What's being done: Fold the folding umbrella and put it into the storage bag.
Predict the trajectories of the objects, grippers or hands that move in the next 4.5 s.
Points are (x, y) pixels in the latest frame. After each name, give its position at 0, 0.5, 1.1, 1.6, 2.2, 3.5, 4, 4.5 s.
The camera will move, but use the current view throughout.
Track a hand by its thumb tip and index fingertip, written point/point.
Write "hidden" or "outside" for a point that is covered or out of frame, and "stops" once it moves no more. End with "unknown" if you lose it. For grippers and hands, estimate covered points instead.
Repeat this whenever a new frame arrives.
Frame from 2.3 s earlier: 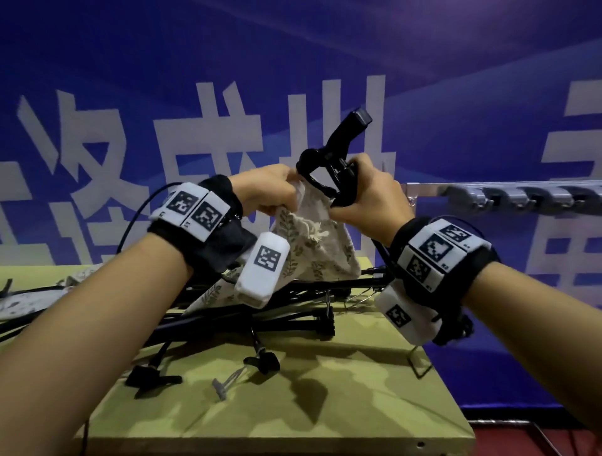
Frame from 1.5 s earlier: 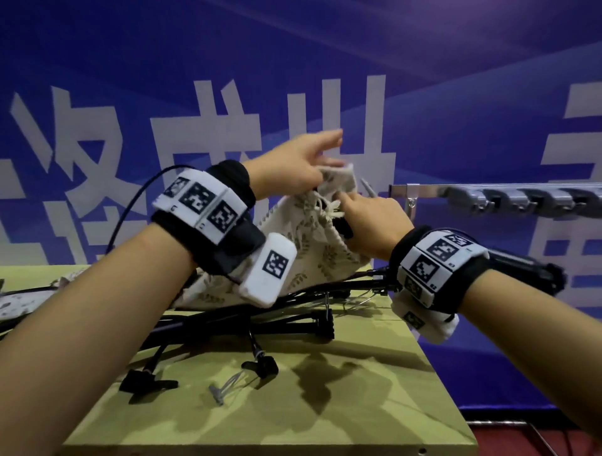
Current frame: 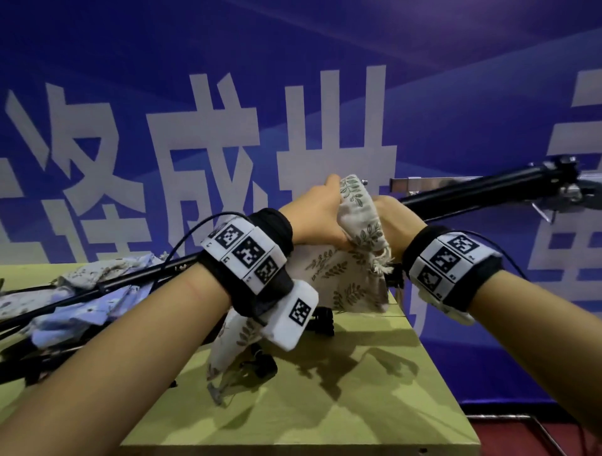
black T-handle pump-like folding umbrella: (442, 200) (421, 185) (398, 197) (385, 197) (407, 128) (536, 273) (500, 343) (495, 351)
white leaf-print drawstring bag: (320, 273) (322, 291) (312, 297) (311, 309) (361, 249) (539, 383) (524, 401) (520, 403)
left hand: (356, 245)/(343, 198) (349, 221)/(346, 220) (371, 212)/(370, 209) (385, 218)/(374, 229) (417, 137)/(399, 157) (555, 287)/(550, 281) (516, 330)/(509, 322) (479, 320)/(494, 292)
right hand: (347, 217)/(343, 215) (391, 270)/(384, 264) (350, 249)/(336, 243) (355, 266)/(343, 260) (413, 207)/(403, 216) (568, 268)/(545, 266) (548, 310)/(534, 316) (529, 310)/(532, 316)

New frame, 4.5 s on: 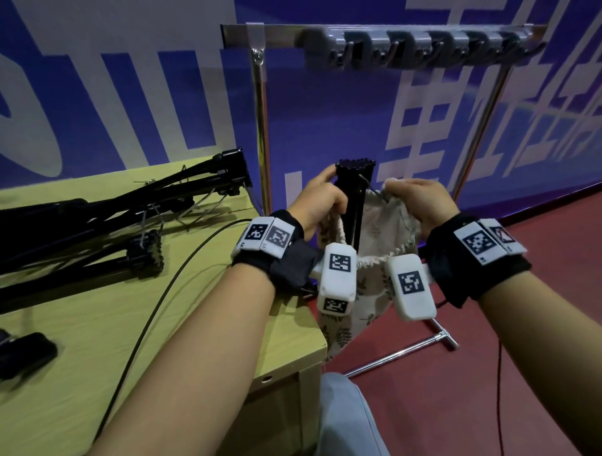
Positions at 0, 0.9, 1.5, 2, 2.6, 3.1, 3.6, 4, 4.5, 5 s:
black T-handle pump-like folding umbrella: (352, 235) (382, 259) (379, 261) (360, 231) (340, 196) (341, 191) (346, 199) (317, 211) (337, 199) (359, 216)
white leaf-print drawstring bag: (372, 277) (363, 243) (356, 246) (370, 239) (383, 256) (366, 258) (379, 269) (375, 260) (361, 266) (364, 281)
left hand: (337, 207)/(351, 172) (326, 209)/(333, 181) (316, 210)/(330, 186) (322, 241)/(313, 252) (311, 210)/(329, 207) (299, 204)/(307, 200) (321, 211)/(319, 208) (293, 215)/(292, 222) (306, 200)/(312, 184) (323, 215)/(331, 183)
right hand: (382, 186)/(384, 191) (406, 186)/(399, 199) (395, 163)/(393, 191) (433, 128)/(428, 141) (443, 153)/(433, 151) (414, 156)/(406, 159) (430, 152)/(416, 148) (418, 151)/(405, 150) (412, 172)/(391, 160) (395, 171)/(384, 175)

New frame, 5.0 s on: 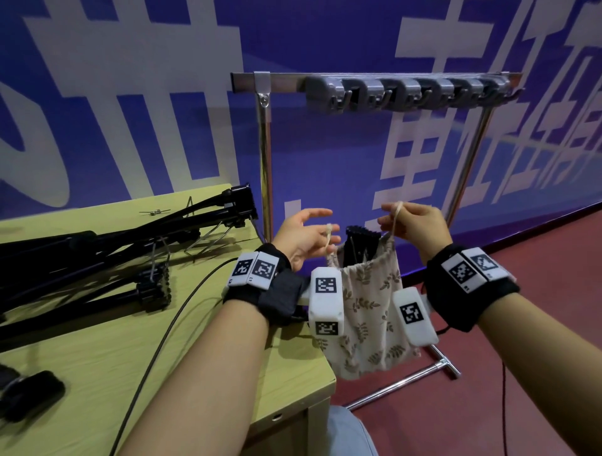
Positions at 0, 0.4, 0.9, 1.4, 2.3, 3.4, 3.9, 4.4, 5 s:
black T-handle pump-like folding umbrella: (360, 246) (365, 240) (353, 240) (348, 246) (335, 260) (396, 233) (494, 166) (524, 123) (501, 134)
white leaf-print drawstring bag: (367, 310) (370, 316) (364, 309) (359, 309) (362, 327) (402, 316) (488, 244) (530, 193) (501, 196)
left hand: (326, 245)/(333, 215) (329, 214)/(333, 208) (321, 212)/(341, 210) (311, 214)/(324, 217) (316, 235)/(324, 225) (401, 192)/(398, 169) (487, 135)/(493, 113) (497, 117)/(521, 87) (492, 136)/(515, 121)
right hand: (393, 204)/(382, 207) (405, 198)/(392, 212) (395, 192)/(376, 205) (390, 220)/(369, 206) (369, 214)/(357, 219) (394, 204)/(381, 203) (493, 145)/(491, 154) (535, 98)/(535, 97) (495, 120)/(494, 123)

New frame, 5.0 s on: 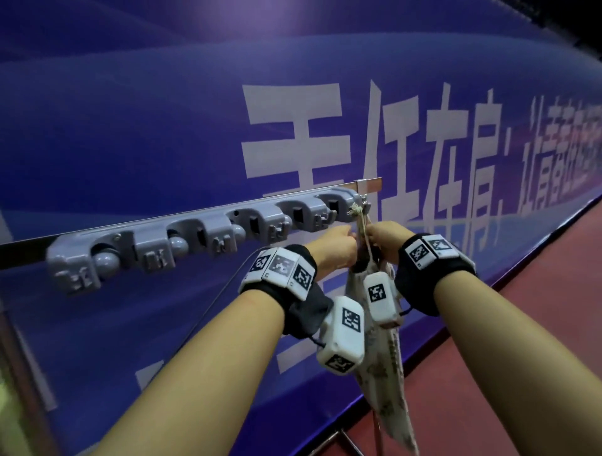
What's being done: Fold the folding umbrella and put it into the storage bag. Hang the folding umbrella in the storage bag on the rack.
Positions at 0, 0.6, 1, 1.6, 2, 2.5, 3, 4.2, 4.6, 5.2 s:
black T-handle pump-like folding umbrella: (363, 256) (356, 266) (357, 269) (357, 269) (357, 269) hidden hidden hidden hidden hidden
white leaf-print drawstring bag: (379, 353) (359, 353) (341, 388) (341, 388) (341, 388) hidden hidden hidden hidden hidden
left hand: (350, 262)/(365, 246) (283, 277)/(289, 238) (168, 298)/(187, 251) outside outside outside outside unknown
right hand: (361, 233)/(359, 238) (352, 281)/(355, 280) (251, 309)/(243, 315) (57, 354)/(12, 367) outside outside outside outside outside outside

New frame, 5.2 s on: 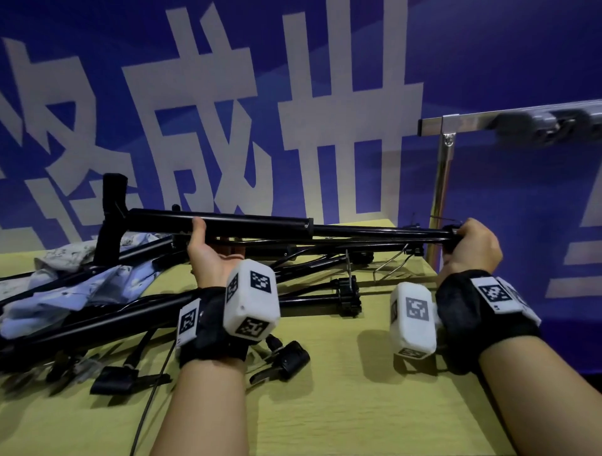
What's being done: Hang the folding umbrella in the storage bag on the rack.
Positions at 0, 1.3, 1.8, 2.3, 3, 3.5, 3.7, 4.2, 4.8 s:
black T-handle pump-like folding umbrella: (287, 228) (278, 241) (277, 243) (296, 229) (297, 234) (290, 231) (291, 230) (300, 228) (305, 226)
left hand: (202, 213)/(214, 215) (196, 222)/(207, 234) (215, 218)/(221, 226) (182, 217)/(189, 204) (192, 212)/(201, 236) (191, 214)/(202, 230) (196, 211)/(205, 228) (227, 212)/(234, 224) (246, 206)/(251, 220)
right hand: (460, 227)/(460, 223) (471, 215)/(466, 210) (457, 220)/(447, 219) (480, 225)/(473, 225) (488, 218)/(485, 215) (486, 211)/(483, 208) (482, 211)/(476, 207) (460, 215)/(453, 211) (444, 215)/(437, 210)

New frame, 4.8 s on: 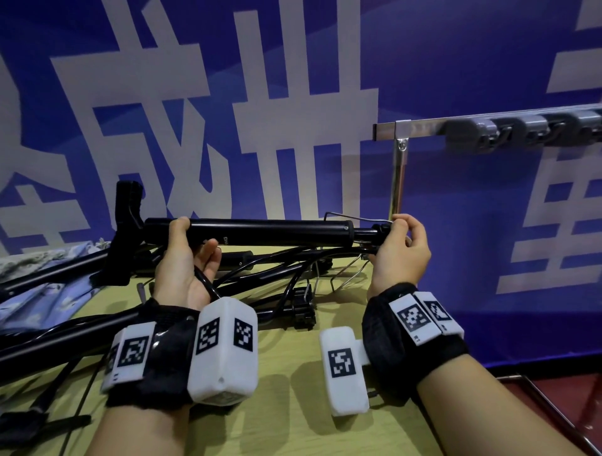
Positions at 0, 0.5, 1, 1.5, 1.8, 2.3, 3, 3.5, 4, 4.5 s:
black T-handle pump-like folding umbrella: (259, 233) (259, 232) (269, 230) (292, 224) (310, 227) (316, 224) (318, 234) (347, 237) (373, 280) (395, 286)
left hand: (190, 214)/(197, 228) (193, 214)/(199, 229) (212, 211)/(220, 230) (214, 212)/(234, 216) (220, 231)/(250, 226) (120, 212)/(126, 220) (189, 217)/(211, 227) (221, 224)/(242, 238) (270, 232)/(285, 247) (243, 262)/(246, 225)
right hand: (397, 220)/(389, 215) (396, 219)/(388, 214) (391, 229)/(383, 215) (397, 224)/(405, 220) (412, 228)/(419, 222) (416, 226)/(421, 218) (424, 211)/(444, 205) (394, 211)/(407, 187) (302, 275)/(315, 276) (307, 272)/(321, 272)

